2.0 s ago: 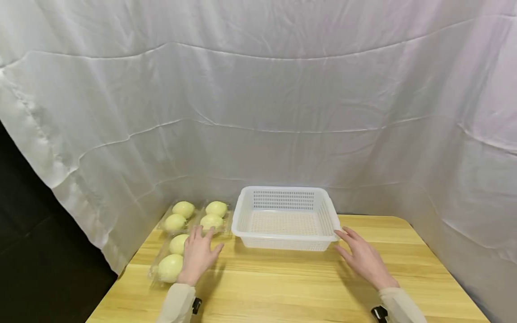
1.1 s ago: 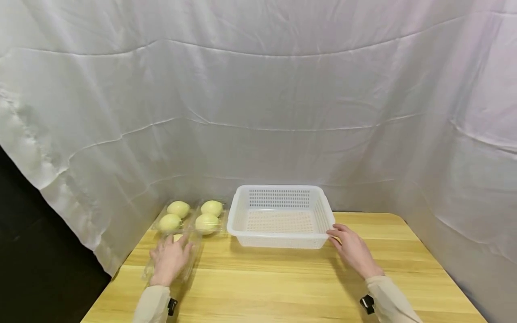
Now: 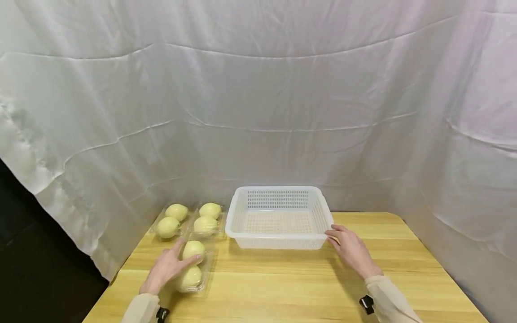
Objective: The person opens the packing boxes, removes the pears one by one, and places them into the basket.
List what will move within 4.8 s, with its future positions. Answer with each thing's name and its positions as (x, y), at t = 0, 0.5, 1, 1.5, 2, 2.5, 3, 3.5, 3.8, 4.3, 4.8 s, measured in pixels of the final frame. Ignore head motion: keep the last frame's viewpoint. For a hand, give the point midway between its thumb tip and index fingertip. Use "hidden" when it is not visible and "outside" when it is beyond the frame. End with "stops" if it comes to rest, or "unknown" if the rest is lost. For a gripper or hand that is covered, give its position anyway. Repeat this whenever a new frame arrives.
clear plastic clamshell box: (191, 266) (215, 272) (237, 274) (260, 277) (271, 276) (276, 275) stops
pale yellow pear: (189, 276) (212, 285) (234, 286) (258, 289) (270, 288) stops
pale yellow pear: (193, 252) (216, 258) (237, 259) (259, 261) (270, 260) stops
left hand: (195, 246) (215, 253) (238, 256) (256, 259) (267, 258) (261, 270) (257, 283) (256, 289) (258, 293) stops
right hand: (328, 235) (328, 235) (329, 236) (318, 244) (280, 278) (273, 286) (264, 288) stops

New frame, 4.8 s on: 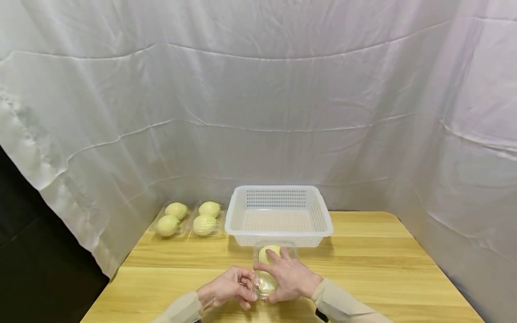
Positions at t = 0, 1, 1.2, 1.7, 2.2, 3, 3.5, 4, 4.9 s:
left hand: (258, 292) (254, 294) (252, 286) (256, 254) (259, 248) (259, 249) (259, 246) (259, 245) (257, 258)

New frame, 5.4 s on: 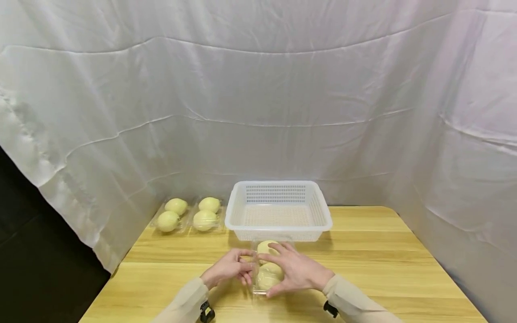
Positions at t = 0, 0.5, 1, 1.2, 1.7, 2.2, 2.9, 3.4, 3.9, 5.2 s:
clear plastic clamshell box: (273, 267) (274, 268) (275, 267) (275, 267) (279, 267) (290, 269) (297, 269) stops
left hand: (257, 260) (256, 260) (255, 261) (255, 262) (255, 263) (257, 262) (258, 260) (258, 258) (261, 250) (289, 271)
right hand: (263, 274) (272, 265) (279, 250) (283, 255) (299, 249) (323, 248) (339, 270) (332, 264) (324, 240) (311, 228)

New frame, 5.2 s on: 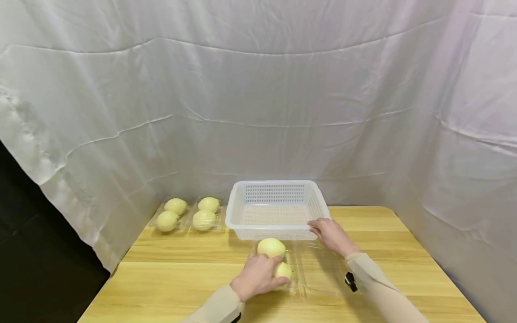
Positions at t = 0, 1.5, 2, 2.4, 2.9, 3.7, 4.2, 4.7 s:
pale yellow pear: (278, 272) (270, 244) (258, 226) (251, 215) (245, 210) (250, 213) stops
left hand: (288, 270) (278, 242) (263, 226) (256, 210) (256, 207) (260, 216) stops

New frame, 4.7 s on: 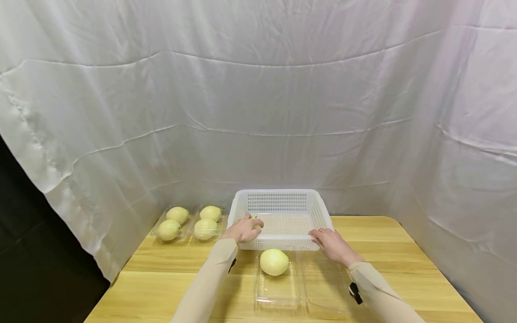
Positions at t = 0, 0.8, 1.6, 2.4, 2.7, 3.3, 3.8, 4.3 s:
left hand: (264, 226) (260, 227) (252, 228) (233, 225) stops

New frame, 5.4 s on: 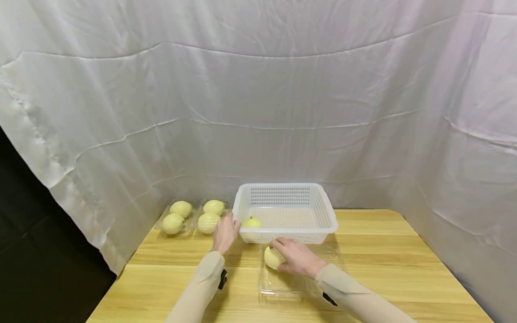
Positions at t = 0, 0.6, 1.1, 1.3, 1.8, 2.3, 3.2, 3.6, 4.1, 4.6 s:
pale yellow pear: (276, 257) (276, 259) (281, 253) (282, 250) (280, 227) (280, 216) (279, 215) (275, 220) stops
right hand: (275, 258) (275, 259) (279, 255) (279, 251) (278, 227) (277, 214) (276, 213) (270, 219) stops

